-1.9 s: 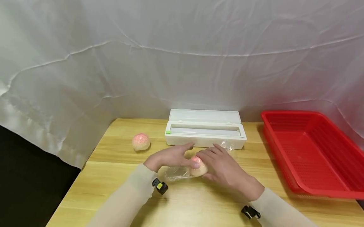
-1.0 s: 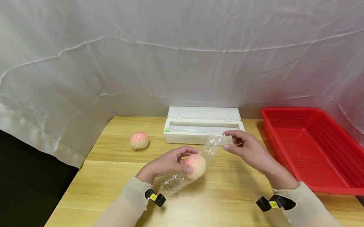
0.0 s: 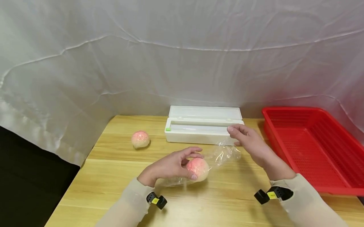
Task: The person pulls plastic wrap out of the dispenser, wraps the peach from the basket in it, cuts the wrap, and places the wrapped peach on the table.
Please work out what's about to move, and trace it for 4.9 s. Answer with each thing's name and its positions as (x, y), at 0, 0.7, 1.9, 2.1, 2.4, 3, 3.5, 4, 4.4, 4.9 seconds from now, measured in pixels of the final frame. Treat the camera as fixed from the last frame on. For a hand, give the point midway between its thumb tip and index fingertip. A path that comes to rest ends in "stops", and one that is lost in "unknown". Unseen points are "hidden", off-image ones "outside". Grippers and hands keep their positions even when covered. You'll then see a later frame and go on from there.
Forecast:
pink and cream peach: (197, 170) (198, 173) (191, 170) (191, 170) (193, 169) (193, 165) (196, 164) (199, 164) (204, 167) (204, 165)
left hand: (201, 163) (201, 165) (195, 163) (196, 163) (196, 162) (199, 166) (201, 164) (203, 164) (206, 168) (203, 165)
right hand: (228, 130) (224, 137) (220, 151) unknown

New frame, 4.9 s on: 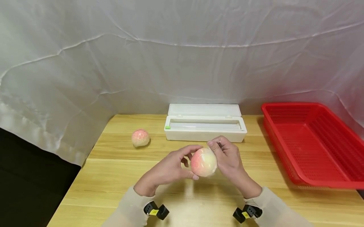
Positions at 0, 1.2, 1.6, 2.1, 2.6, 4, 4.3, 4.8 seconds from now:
pink and cream peach: (204, 162) (202, 158) (200, 154) (198, 156) (200, 157) (199, 152) stops
clear plastic wrap sheet: (205, 161) (202, 157) (200, 149) stops
left hand: (202, 162) (204, 148) (198, 140) (194, 137) (198, 138) (197, 139) (199, 141) (196, 138)
right hand: (210, 145) (211, 141) (203, 146) (204, 147) (202, 142) (206, 139) stops

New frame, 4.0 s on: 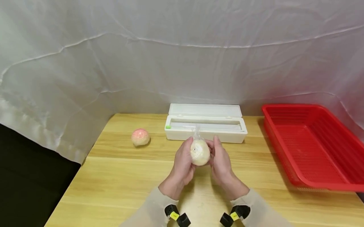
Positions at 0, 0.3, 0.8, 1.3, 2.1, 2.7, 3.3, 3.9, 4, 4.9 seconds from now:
pink and cream peach: (200, 153) (201, 154) (201, 153) (201, 156) (203, 152) (202, 151) (201, 144) (197, 146) (198, 147) (199, 156)
clear plastic wrap sheet: (199, 149) (201, 152) (200, 150) (200, 151) (203, 149) (202, 148) (201, 140) (200, 143) (201, 144) (206, 149)
left hand: (197, 139) (199, 141) (197, 138) (193, 137) (194, 135) (198, 131) (196, 135) (202, 146) (202, 148) (202, 157)
right hand: (207, 140) (207, 144) (206, 142) (201, 143) (202, 141) (204, 140) (213, 136) (206, 138) (210, 136) (222, 129)

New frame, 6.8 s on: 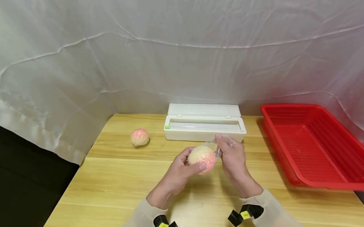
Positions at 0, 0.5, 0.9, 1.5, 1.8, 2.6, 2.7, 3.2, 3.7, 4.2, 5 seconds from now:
clear plastic wrap sheet: (207, 156) (206, 164) (209, 156) (204, 157) (200, 159) (205, 160) stops
left hand: (206, 157) (208, 162) (200, 152) (210, 157) (209, 156) (204, 147) (204, 146) (203, 144) (202, 145) (202, 144) (205, 143)
right hand: (216, 137) (207, 149) (215, 146) (202, 147) (204, 145) (208, 144) (208, 144) (207, 143) (206, 145) (203, 147) (207, 144)

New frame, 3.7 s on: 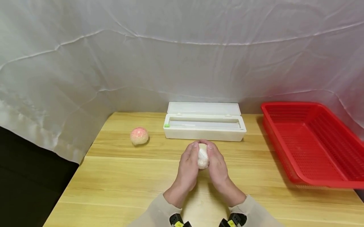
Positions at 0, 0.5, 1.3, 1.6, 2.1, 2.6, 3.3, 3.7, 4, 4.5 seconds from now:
pink and cream peach: (202, 156) (204, 158) (203, 156) (200, 149) (198, 151) (198, 149) (198, 149) (197, 150) (193, 153) (197, 148)
clear plastic wrap sheet: (202, 156) (204, 158) (203, 156) (200, 149) (198, 151) (198, 149) (198, 149) (197, 150) (193, 153) (197, 148)
left hand: (202, 143) (202, 142) (204, 142) (196, 135) (196, 140) (193, 137) (196, 138) (194, 137) (195, 141) (196, 137)
right hand: (205, 143) (202, 145) (206, 142) (208, 133) (198, 143) (197, 144) (196, 147) (195, 149) (193, 153) (200, 145)

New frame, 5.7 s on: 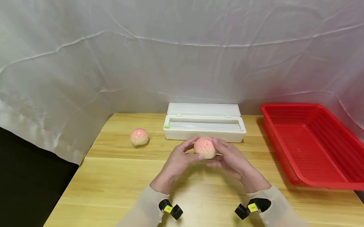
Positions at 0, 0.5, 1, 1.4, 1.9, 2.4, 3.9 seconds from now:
right hand: (210, 139) (213, 137) (213, 136) (211, 138) (210, 141) (210, 143) (203, 146)

